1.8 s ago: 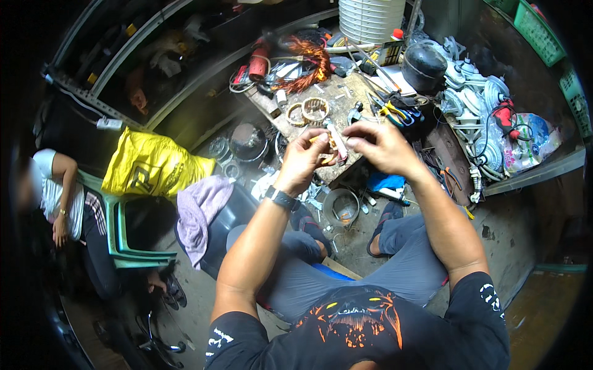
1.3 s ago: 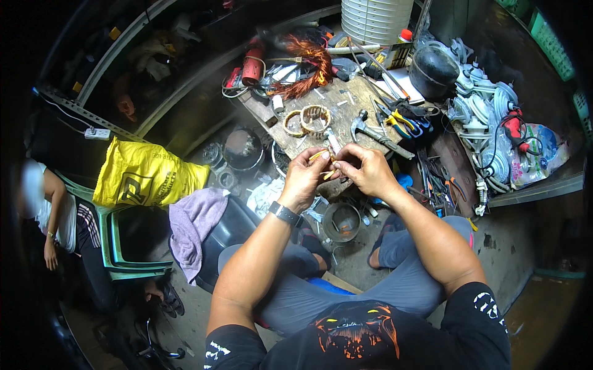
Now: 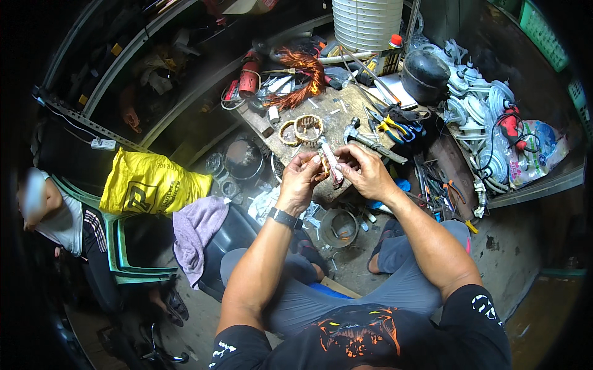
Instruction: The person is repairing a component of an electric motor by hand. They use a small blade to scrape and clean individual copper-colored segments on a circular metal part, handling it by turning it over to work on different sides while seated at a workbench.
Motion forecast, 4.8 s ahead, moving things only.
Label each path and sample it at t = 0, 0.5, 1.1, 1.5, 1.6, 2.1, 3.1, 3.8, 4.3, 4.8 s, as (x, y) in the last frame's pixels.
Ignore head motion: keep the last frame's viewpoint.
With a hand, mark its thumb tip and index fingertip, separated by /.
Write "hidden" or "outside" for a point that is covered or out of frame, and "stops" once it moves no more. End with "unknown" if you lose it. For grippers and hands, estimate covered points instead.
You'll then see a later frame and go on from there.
ring-shaped copper winding with upright segments: (309, 128) (309, 128) (309, 128) (309, 128) (309, 128) (309, 128) (309, 128) (309, 128) (308, 127) (318, 149)
small copper coil piece: (322, 169) (321, 165) (331, 192) (339, 220) (340, 230) hidden hidden hidden hidden hidden
left hand: (317, 158)/(316, 155) (317, 156)/(315, 155) (338, 197)/(339, 193) (336, 226)/(340, 209) (331, 219)/(335, 205) (319, 200)/(316, 186) (315, 186)/(313, 166) (304, 128)/(297, 116) (307, 146)/(304, 135) (308, 152)/(307, 151)
right hand: (340, 167)/(338, 155) (330, 180)/(332, 172) (352, 162)/(349, 144) (359, 163)/(356, 146) (361, 162)/(360, 146) (355, 188)/(356, 171) (312, 179)/(312, 161) (358, 185)/(354, 163) (369, 179)/(371, 163) (342, 161)/(343, 143)

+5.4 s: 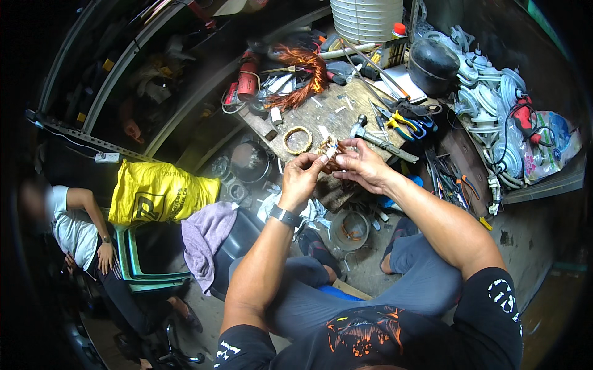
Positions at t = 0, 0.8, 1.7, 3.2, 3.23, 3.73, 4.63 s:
ring-shaped copper winding with upright segments: (328, 153) (333, 163) (314, 148) (312, 155) stops
left hand: (325, 159)/(326, 162) (328, 158)/(323, 162) (306, 140)/(305, 140) (337, 184)/(333, 177) (337, 182)/(332, 175) (314, 177)/(309, 170) (296, 179)/(288, 170)
right hand: (337, 157)/(340, 145) (339, 161)/(339, 142) (337, 162)/(338, 157) (393, 197)/(386, 197) (394, 205)/(390, 205) (363, 207)/(362, 202) (358, 215)/(365, 209)

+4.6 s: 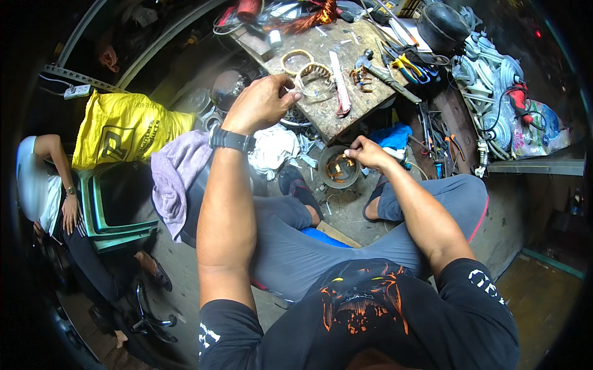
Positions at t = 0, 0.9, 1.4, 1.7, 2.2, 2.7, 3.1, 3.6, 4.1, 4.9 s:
small copper coil piece: (361, 80) (361, 79) (354, 86) (346, 87) (354, 85) (338, 86) (339, 88) (346, 83) (353, 89) (324, 86)
left hand: (297, 96)/(287, 88) (304, 96)/(298, 88) (341, 95)/(336, 74) (356, 96)/(347, 73) (359, 94)/(354, 82) (349, 95)/(337, 74) (348, 96)/(338, 79) (337, 78)/(342, 74) (345, 89)/(348, 81) (319, 82)/(325, 75)
right hand: (347, 154)/(354, 149) (368, 101)/(375, 97) (359, 89)/(364, 86) (353, 86)/(352, 87) (361, 80)/(361, 80) (360, 85)/(360, 83) (359, 85)/(364, 82) (391, 113)/(389, 112) (356, 88)/(352, 77) (345, 162)/(337, 146)

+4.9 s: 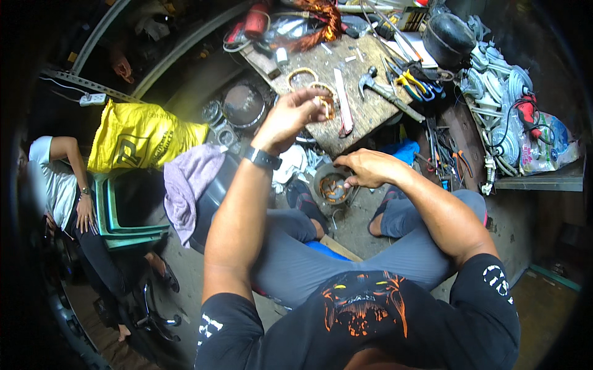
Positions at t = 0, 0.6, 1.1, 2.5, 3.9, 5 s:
small copper coil piece: (324, 107) (342, 106) (344, 112) (342, 112) (340, 112) (345, 110)
left hand: (320, 103)/(327, 95) (339, 108)/(339, 97) (341, 115)/(340, 108) (341, 111)/(340, 109) (338, 113)/(337, 112) (338, 109)/(335, 101)
right hand: (347, 180)/(341, 164) (353, 111)/(356, 93) (359, 107)/(360, 107) (358, 119)/(358, 106) (352, 114)/(348, 113) (352, 114)/(352, 114)

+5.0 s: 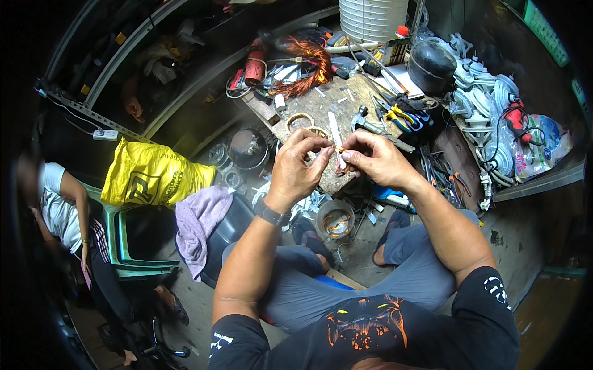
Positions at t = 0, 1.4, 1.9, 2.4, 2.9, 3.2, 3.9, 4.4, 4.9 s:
small copper coil piece: (337, 152) (324, 149) (341, 152) (329, 150) (318, 148) (330, 142) (316, 144) hidden hidden
left hand: (331, 152)/(328, 145) (317, 153)/(316, 137) (339, 160)/(339, 148) (348, 167)/(354, 154) (329, 148)/(328, 143) (331, 146)/(328, 141) (321, 145)/(319, 143) (338, 222)/(338, 220) (346, 185)/(339, 179)
right hand: (344, 155)/(344, 155) (342, 153)/(341, 142) (347, 153)/(349, 146) (356, 152)/(355, 140) (364, 145)/(357, 133) (360, 144)/(354, 137) (346, 156)/(350, 149) (377, 138)/(378, 131) (367, 136)/(367, 135)

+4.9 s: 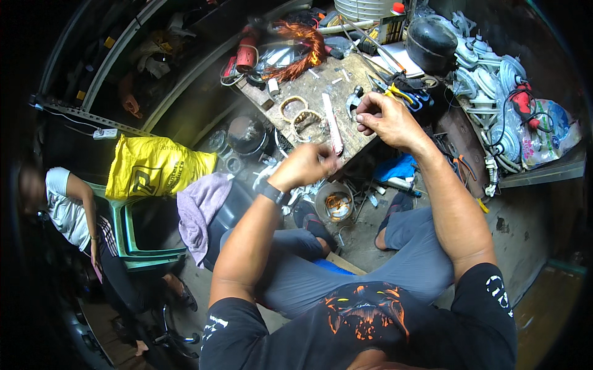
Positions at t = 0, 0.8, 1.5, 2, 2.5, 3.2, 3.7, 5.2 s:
ring-shaped copper winding with upright segments: (309, 127) (309, 127) (318, 120) (319, 129) (323, 141) (297, 117) (304, 114) (309, 108)
small copper coil piece: hidden hidden hidden hidden hidden (346, 121) (335, 122) (324, 131)
left hand: (341, 169)/(334, 162) (334, 201)/(329, 197) (303, 122)/(307, 119) (314, 127)/(315, 121) (316, 131)/(316, 124) (288, 117)/(294, 116) (314, 129)/(309, 121) (323, 138)/(318, 136)
right hand: (359, 118)/(360, 117) (341, 128)/(327, 118) (333, 107)/(329, 104) (326, 128)/(325, 115) (330, 132)/(319, 124) (352, 111)/(345, 108) (342, 111)/(333, 107) (354, 104)/(358, 105)

